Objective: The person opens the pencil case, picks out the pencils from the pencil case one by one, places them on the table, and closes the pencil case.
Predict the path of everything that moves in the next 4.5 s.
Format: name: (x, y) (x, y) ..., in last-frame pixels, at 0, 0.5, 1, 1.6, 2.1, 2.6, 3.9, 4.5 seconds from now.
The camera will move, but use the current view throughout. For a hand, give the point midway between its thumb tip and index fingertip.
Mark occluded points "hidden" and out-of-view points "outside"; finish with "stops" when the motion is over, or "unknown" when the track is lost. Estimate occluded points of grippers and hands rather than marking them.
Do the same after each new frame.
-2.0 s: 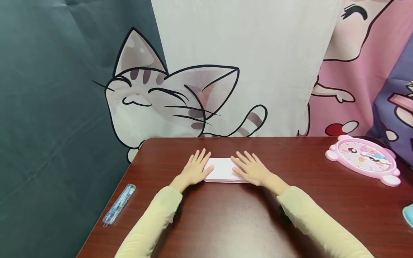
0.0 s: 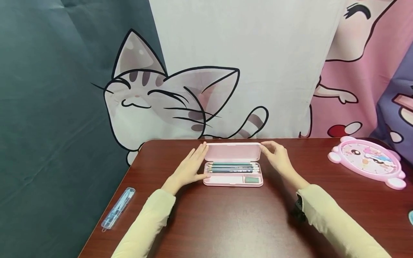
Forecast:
dark blue pencil: hidden hidden (234, 168) (238, 165) (280, 158) (286, 161) stops
right hand: (260, 147) (252, 169) (250, 174) (262, 167) (297, 161) (305, 164) (273, 161) (248, 172)

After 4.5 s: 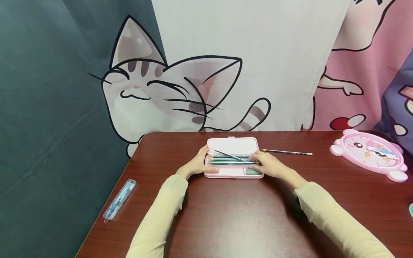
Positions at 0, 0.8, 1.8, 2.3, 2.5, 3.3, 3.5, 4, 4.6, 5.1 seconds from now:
green pencil: (236, 157) (245, 161) (286, 153) (288, 154) stops
right hand: (249, 165) (263, 162) (306, 157) (305, 157) (306, 157) (260, 158) (249, 160) (244, 161) stops

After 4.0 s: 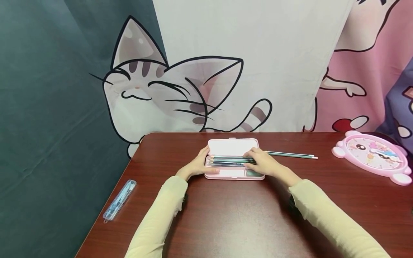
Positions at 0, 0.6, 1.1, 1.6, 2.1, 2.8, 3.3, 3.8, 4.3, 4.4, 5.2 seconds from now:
green pencil: (234, 158) (236, 158) (237, 161) (261, 154) (292, 158) stops
dark blue pencil: hidden hidden hidden hidden hidden hidden hidden hidden (234, 160) (234, 159) (269, 151)
right hand: (244, 163) (244, 164) (245, 162) (269, 157) (305, 160) (300, 157) (280, 156) (252, 159) (247, 161) (248, 160) (282, 153)

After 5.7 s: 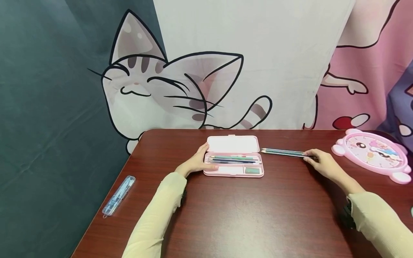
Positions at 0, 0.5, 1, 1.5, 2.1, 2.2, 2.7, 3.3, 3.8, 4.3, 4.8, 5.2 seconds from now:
green pencil: (232, 158) (232, 158) (232, 158) (233, 158) (235, 157) (236, 156) (249, 156) (276, 155) (289, 158) stops
right hand: (305, 158) (303, 158) (282, 154) (248, 159) (252, 157) (254, 157) (263, 155) (290, 158) (304, 161) (305, 161) (300, 158) (273, 159)

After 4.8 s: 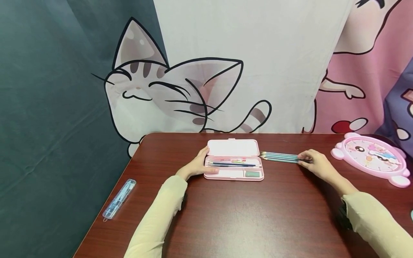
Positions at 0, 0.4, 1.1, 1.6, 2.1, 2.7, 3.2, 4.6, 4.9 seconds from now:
dark blue pencil: (236, 164) (236, 164) (235, 164) (237, 163) (260, 159) (288, 162) (290, 163) stops
right hand: (300, 161) (273, 162) (249, 165) (254, 163) (276, 162) (310, 166) (311, 165) (278, 162) (256, 165)

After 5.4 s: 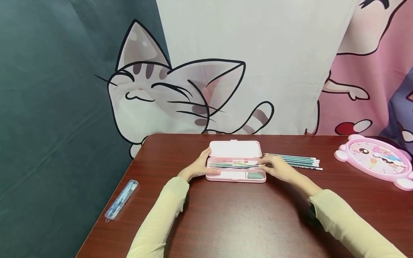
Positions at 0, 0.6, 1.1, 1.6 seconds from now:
dark blue pencil: (240, 166) (279, 163) (294, 167) (292, 167)
right hand: (258, 167) (300, 164) (321, 171) (312, 168)

